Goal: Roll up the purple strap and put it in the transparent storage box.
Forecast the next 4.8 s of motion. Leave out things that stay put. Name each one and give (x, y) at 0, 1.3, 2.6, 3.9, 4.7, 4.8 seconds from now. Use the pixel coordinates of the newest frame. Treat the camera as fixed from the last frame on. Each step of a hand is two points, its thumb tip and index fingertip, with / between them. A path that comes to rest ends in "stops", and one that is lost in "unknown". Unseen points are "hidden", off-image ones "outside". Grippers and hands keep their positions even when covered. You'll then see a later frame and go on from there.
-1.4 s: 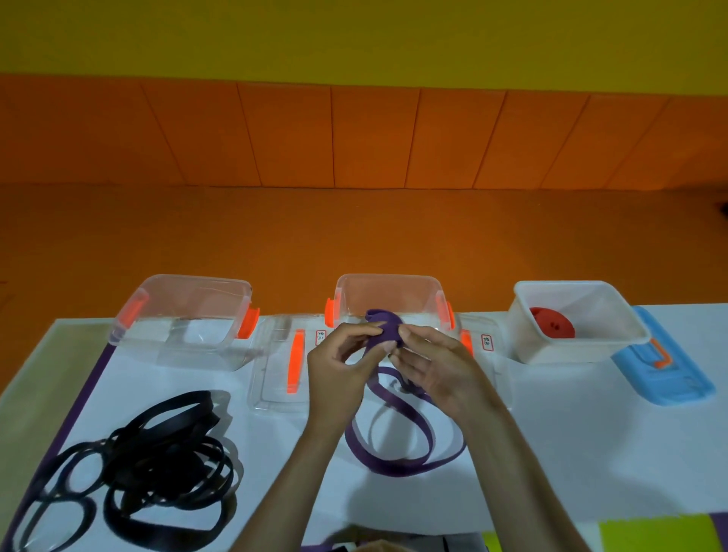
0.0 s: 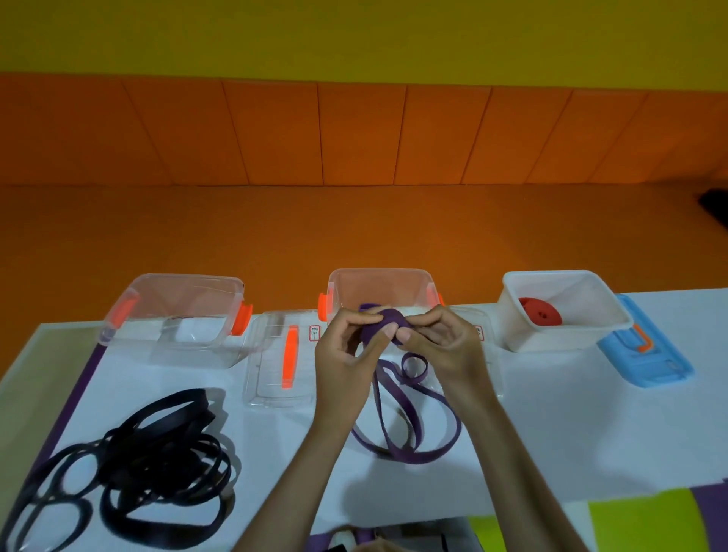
purple strap: (386, 328) (372, 346) (389, 318) (383, 312) (377, 344) (379, 344)
left hand: (389, 326)/(380, 318) (376, 351)/(372, 322) (383, 313)/(381, 300) (373, 307)/(363, 282) (370, 345)/(355, 317) (373, 345)/(355, 326)
right hand: (395, 329)/(410, 319) (385, 332)/(376, 318) (389, 314)/(409, 308) (392, 305)/(409, 297) (392, 334)/(408, 327) (396, 329)/(411, 319)

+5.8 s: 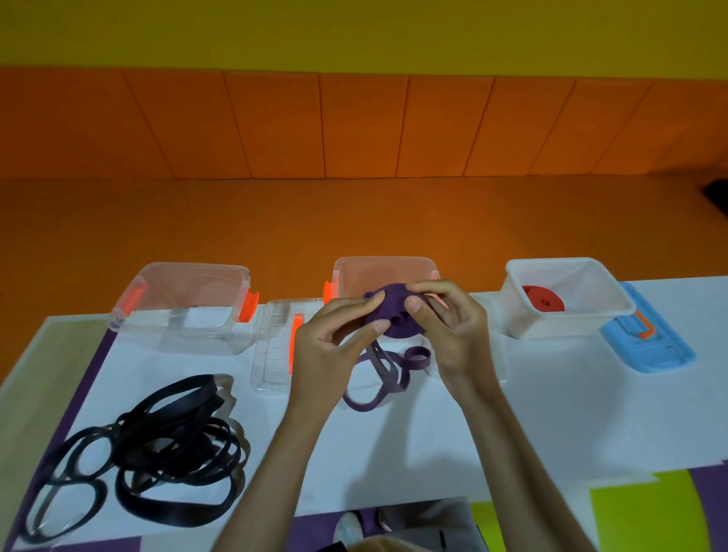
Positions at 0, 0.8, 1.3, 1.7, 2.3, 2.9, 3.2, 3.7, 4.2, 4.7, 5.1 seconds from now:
purple strap: (396, 312) (393, 303) (392, 297) (389, 301) (392, 314) (394, 312) (397, 316) (393, 305) (385, 316) (402, 328) (411, 336)
left hand: (386, 321)/(379, 289) (383, 316)/(375, 282) (377, 307)/(367, 272) (374, 304)/(364, 279) (383, 311)/(363, 296) (376, 323)/(364, 288) (376, 322)/(365, 289) (376, 318)/(357, 280) (370, 308)/(351, 292) (387, 327)/(370, 297) (393, 329)/(374, 301)
right hand: (410, 294)/(417, 282) (406, 289)/(419, 277) (412, 289)/(418, 278) (412, 288)/(417, 282) (411, 302)/(432, 300) (415, 298)/(428, 282) (417, 290)/(434, 286) (419, 290)/(432, 276) (405, 307)/(419, 297) (418, 305)/(432, 302) (420, 308)/(421, 291)

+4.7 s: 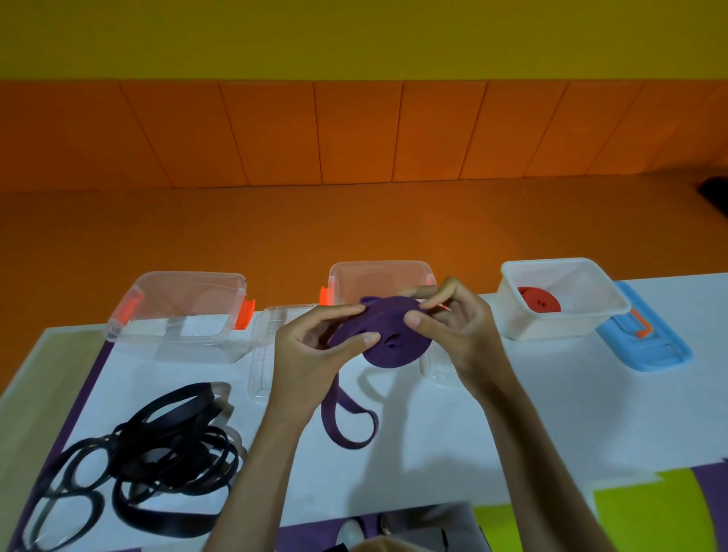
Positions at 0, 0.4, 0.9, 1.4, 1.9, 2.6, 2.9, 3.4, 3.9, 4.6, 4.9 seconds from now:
purple strap: (392, 332) (402, 340) (405, 330) (414, 308) (406, 302) (423, 304) (433, 296) (445, 300) (438, 303) (446, 307) (444, 308)
left hand: (377, 332)/(360, 302) (384, 333)/(365, 306) (367, 332)/(367, 315) (372, 371)/(351, 320) (329, 386)/(319, 398) (294, 384)/(307, 391) (317, 409)/(310, 402) (308, 459)/(315, 422) (309, 441)/(312, 422) (297, 416)/(298, 428) (325, 442)/(321, 425)
right hand: (408, 309)/(422, 306) (410, 312)/(410, 295) (396, 311)/(405, 288) (405, 280)/(418, 258) (394, 273)/(408, 258) (421, 273)/(437, 261) (436, 267)/(451, 255) (450, 273)/(467, 261) (436, 280)/(453, 263) (445, 287)/(464, 267) (441, 287)/(458, 267)

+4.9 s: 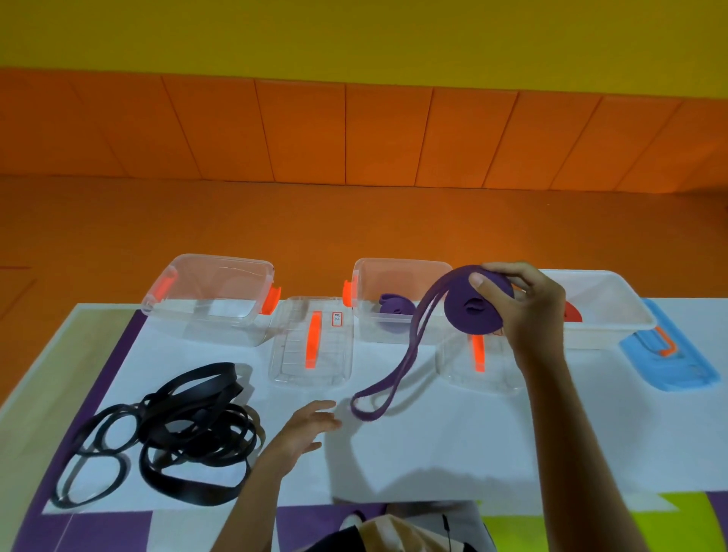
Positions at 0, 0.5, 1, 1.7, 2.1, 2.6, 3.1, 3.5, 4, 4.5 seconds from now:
purple strap: (473, 302) (462, 308) (456, 322) (446, 316) (418, 315) (417, 316) (417, 318) (416, 328) (428, 325) (426, 320)
left hand: (344, 426)/(340, 410) (438, 333)/(436, 306) (432, 308)/(422, 282) (426, 303)/(418, 284) (404, 307)/(391, 290) (399, 310)/(385, 293) (395, 318)/(386, 301) (399, 321)/(389, 304) (410, 333)/(402, 298) (403, 319)/(396, 289)
right hand: (472, 281)/(490, 263) (457, 294)/(469, 271) (446, 306)/(453, 284) (451, 293)/(468, 283) (432, 292)/(447, 292) (430, 297)/(449, 290) (427, 291)/(442, 280) (426, 299)/(443, 296) (438, 300)/(450, 284) (431, 309)/(457, 304)

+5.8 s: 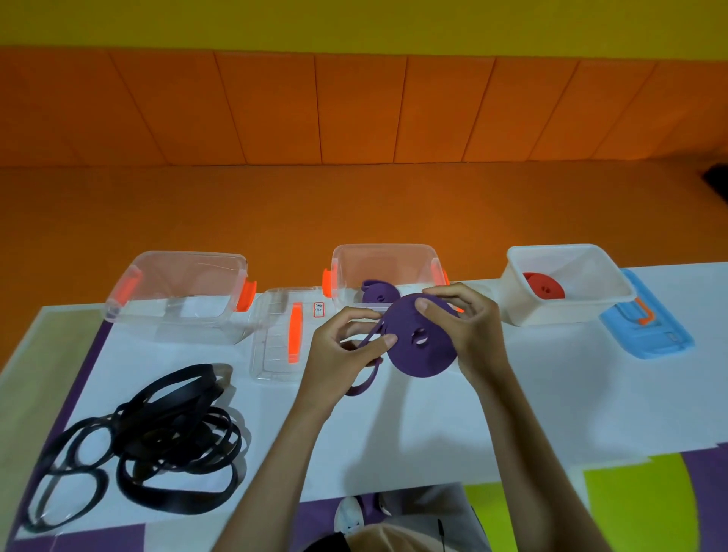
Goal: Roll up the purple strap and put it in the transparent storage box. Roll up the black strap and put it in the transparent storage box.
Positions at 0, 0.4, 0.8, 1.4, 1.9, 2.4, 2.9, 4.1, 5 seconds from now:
purple strap: (420, 335) (411, 345) (410, 316) (401, 265) (384, 294) stops
black strap: (175, 434) (175, 434) (175, 434) (175, 434) (175, 434) (175, 434) (175, 434) (191, 436) (168, 421)
left hand: (394, 333)/(384, 313) (385, 324)/(374, 317) (379, 312)/(367, 301) (380, 257)/(368, 252) (375, 273)/(364, 279) (369, 277)/(361, 284) (376, 268)/(375, 266) (148, 415)/(149, 403) (136, 403)/(113, 405)
right hand: (417, 303)/(426, 288) (414, 310)/(430, 306) (420, 287)/(424, 286) (415, 251)/(419, 256) (397, 292)/(402, 290) (393, 294)/(399, 291) (395, 273)/(396, 271) (200, 467)/(203, 430) (137, 358)/(140, 369)

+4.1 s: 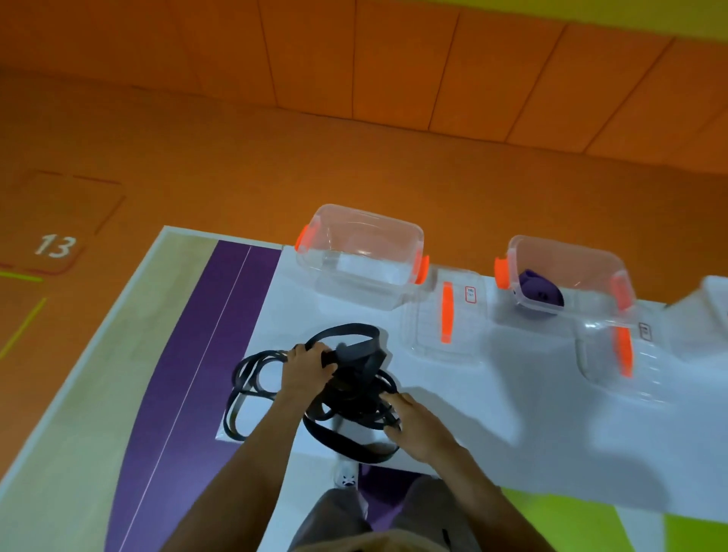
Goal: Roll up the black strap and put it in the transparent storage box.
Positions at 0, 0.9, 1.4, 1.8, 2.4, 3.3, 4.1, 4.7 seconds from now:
black strap: (353, 389) (358, 376) (359, 374) (358, 371) (368, 372) (364, 388) (362, 379) (339, 373)
left hand: (335, 365)/(329, 352) (356, 358)/(336, 354) (376, 294)/(358, 263) (368, 290)/(371, 274) (390, 292)/(376, 254) (383, 311)/(361, 272) (337, 402)/(337, 387) (298, 400)/(292, 391)
right hand: (386, 426)/(382, 391) (363, 316)/(353, 325) (361, 312)/(361, 295) (386, 286)/(399, 261) (392, 258)/(394, 236) (395, 260)/(407, 251) (411, 263)/(425, 260) (403, 257)/(422, 257)

